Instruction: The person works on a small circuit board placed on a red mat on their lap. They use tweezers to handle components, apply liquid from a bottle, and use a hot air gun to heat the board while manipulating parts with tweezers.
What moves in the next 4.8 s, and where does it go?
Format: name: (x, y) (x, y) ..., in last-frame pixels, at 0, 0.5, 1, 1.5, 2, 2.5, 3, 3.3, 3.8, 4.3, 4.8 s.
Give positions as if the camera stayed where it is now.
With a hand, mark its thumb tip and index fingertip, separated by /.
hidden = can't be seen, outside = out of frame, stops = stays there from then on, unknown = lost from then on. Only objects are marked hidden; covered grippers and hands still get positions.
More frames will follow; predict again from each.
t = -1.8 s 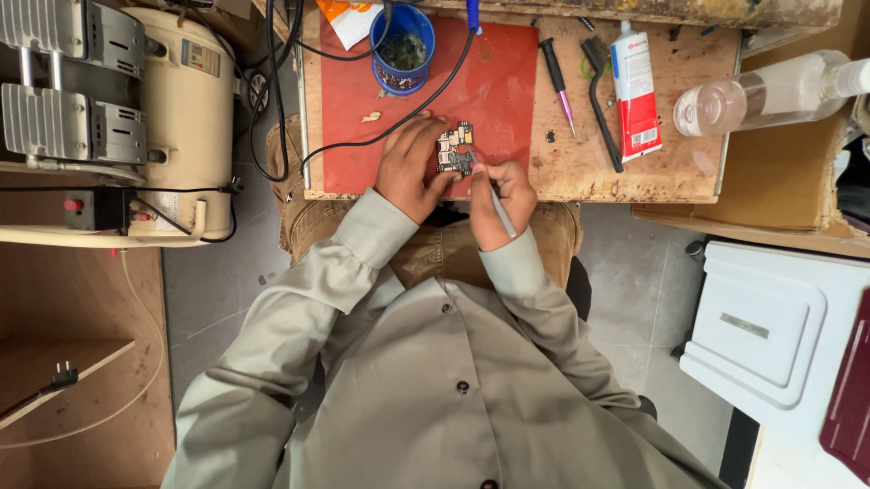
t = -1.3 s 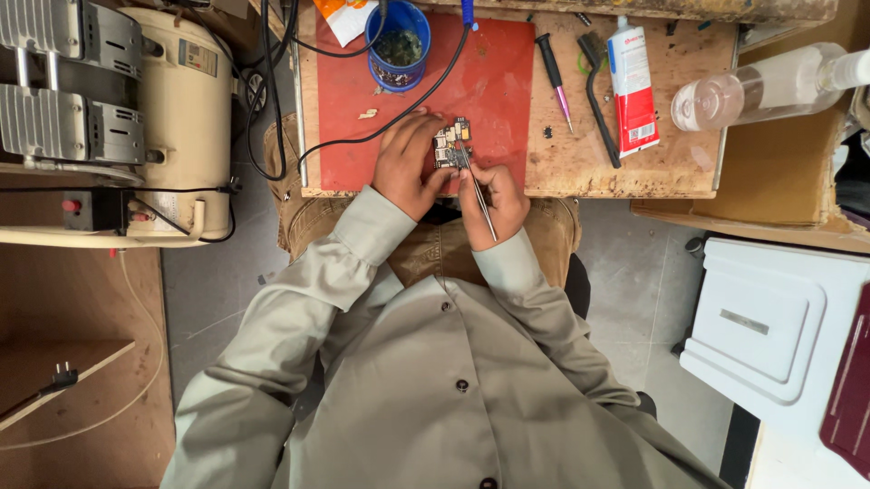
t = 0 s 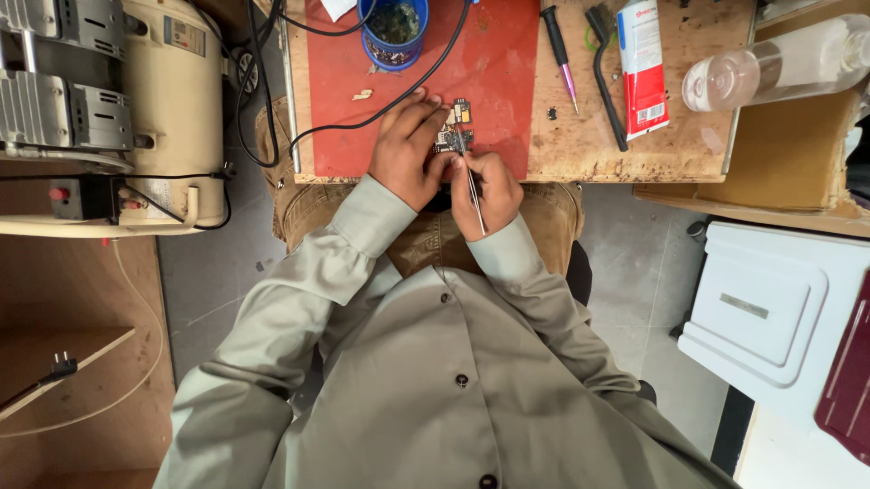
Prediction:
metal tweezers: (472, 183) (463, 182) (462, 182) (463, 181) (462, 181) (466, 180) (461, 181) (462, 181) (455, 182) (477, 184) (530, 153)
right hand: (460, 160)/(468, 163) (454, 160)/(461, 161) (455, 161)/(459, 164) (455, 159)/(461, 161) (454, 159)/(461, 163) (460, 157)/(463, 162) (454, 158)/(461, 163) (455, 160)/(460, 162) (450, 163)/(454, 160) (464, 160)/(473, 159) (508, 150)/(508, 131)

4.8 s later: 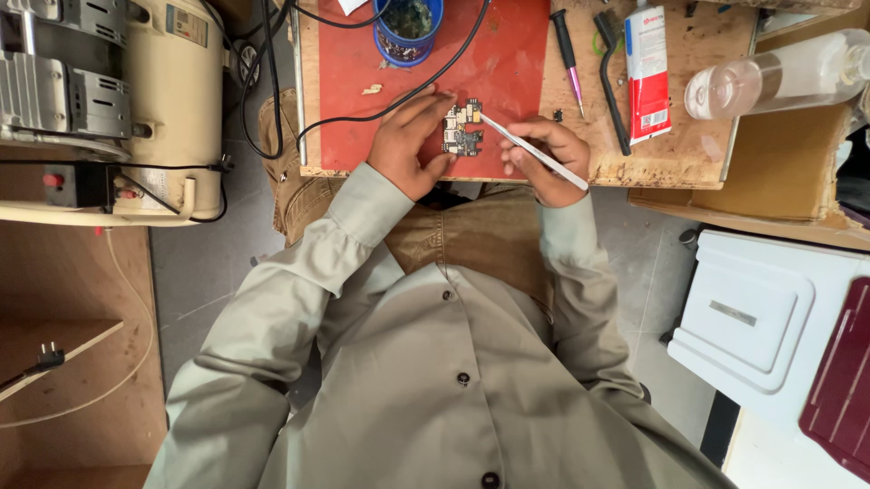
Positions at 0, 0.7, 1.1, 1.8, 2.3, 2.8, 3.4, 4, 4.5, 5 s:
small circuit board: (462, 128) (462, 127) (463, 127) (462, 128) (461, 128) (463, 125) (472, 145) (521, 202) (528, 225) (532, 222)
metal tweezers: (534, 152) (517, 170) (514, 173) (536, 165) (534, 164) (541, 163) (563, 165) (652, 262) (659, 276) (651, 293)
left hand: (446, 160)/(452, 97) (445, 159)/(454, 97) (446, 160)/(455, 99) (443, 158)/(454, 102) (444, 159)/(455, 104) (445, 157)/(454, 102) (471, 164)/(458, 114) (509, 236)/(486, 165) (515, 260)/(492, 201) (517, 252)/(496, 189)
right hand: (513, 149)/(514, 130) (492, 163)/(494, 158) (487, 165)/(492, 160) (515, 154)/(513, 152) (515, 156)/(514, 152) (520, 152)/(520, 153) (555, 154)/(551, 143) (632, 280)/(639, 233) (650, 300)/(651, 248) (630, 306)/(638, 265)

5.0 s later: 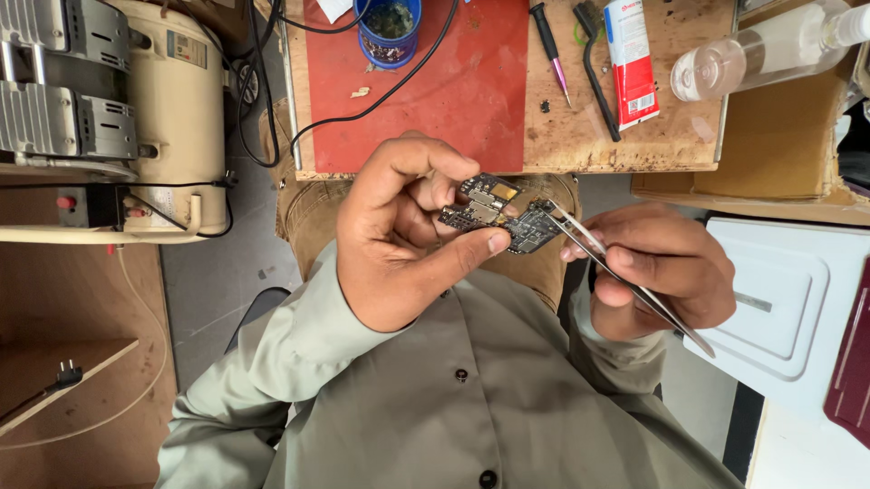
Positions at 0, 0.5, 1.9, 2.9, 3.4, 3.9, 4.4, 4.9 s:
small circuit board: (499, 212) (508, 214) (501, 199) (474, 118) stops
metal tweezers: (628, 277) (644, 275) (633, 239) (626, 163) (654, 175) (651, 229) (513, 229) (433, 203)
black hot air gun: hidden hidden hidden hidden hidden hidden (464, 213) (390, 207)
left hand: (492, 244)/(463, 182) (499, 253)/(474, 183) (503, 237)/(473, 166) (454, 129)/(462, 84) outside outside (419, 297)/(452, 207) (418, 181)/(437, 118)
right hand: (606, 292)/(615, 250) (631, 292)/(625, 249) (616, 237)/(612, 207) (615, 145)/(605, 142) (642, 152)/(633, 148) (658, 188)/(646, 165) (459, 220)/(484, 235) (413, 215)/(426, 213)

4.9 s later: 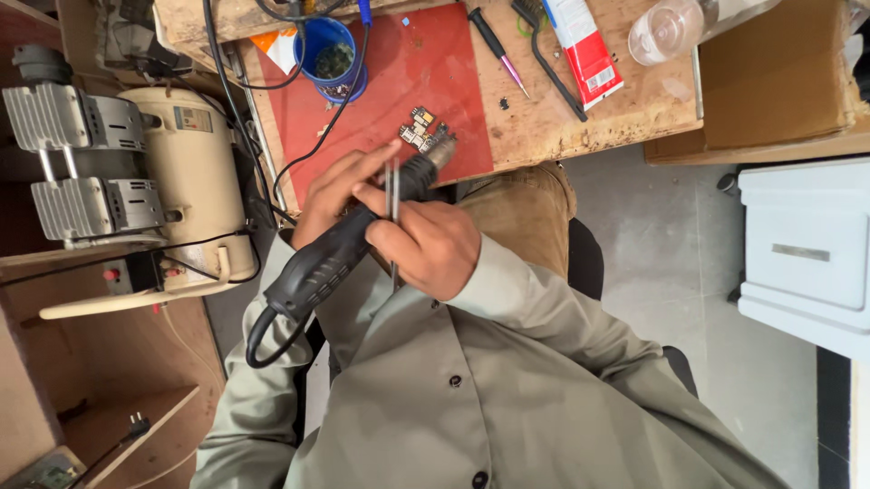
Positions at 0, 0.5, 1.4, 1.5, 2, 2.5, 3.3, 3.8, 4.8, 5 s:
metal tweezers: (393, 220) (483, 183) (513, 149) (511, 149) (511, 149) (511, 151) (503, 156) stops
black hot air gun: (356, 231) (335, 189) (314, 169) (314, 169) (313, 160) (311, 155) (315, 159) (312, 156) (315, 160) (316, 162)
left hand: (383, 202)/(387, 142) (399, 169)/(384, 125) (383, 160)/(379, 130) (382, 158)/(378, 132) (369, 151)/(358, 122) (372, 144)/(350, 130) (378, 149)/(354, 142) stops
right hand: (378, 235)/(386, 230) (518, 213)/(478, 153) (491, 148)/(494, 139) (490, 150)/(491, 141) (489, 149)/(491, 142) (488, 149)/(494, 146) (482, 151)/(485, 149) stops

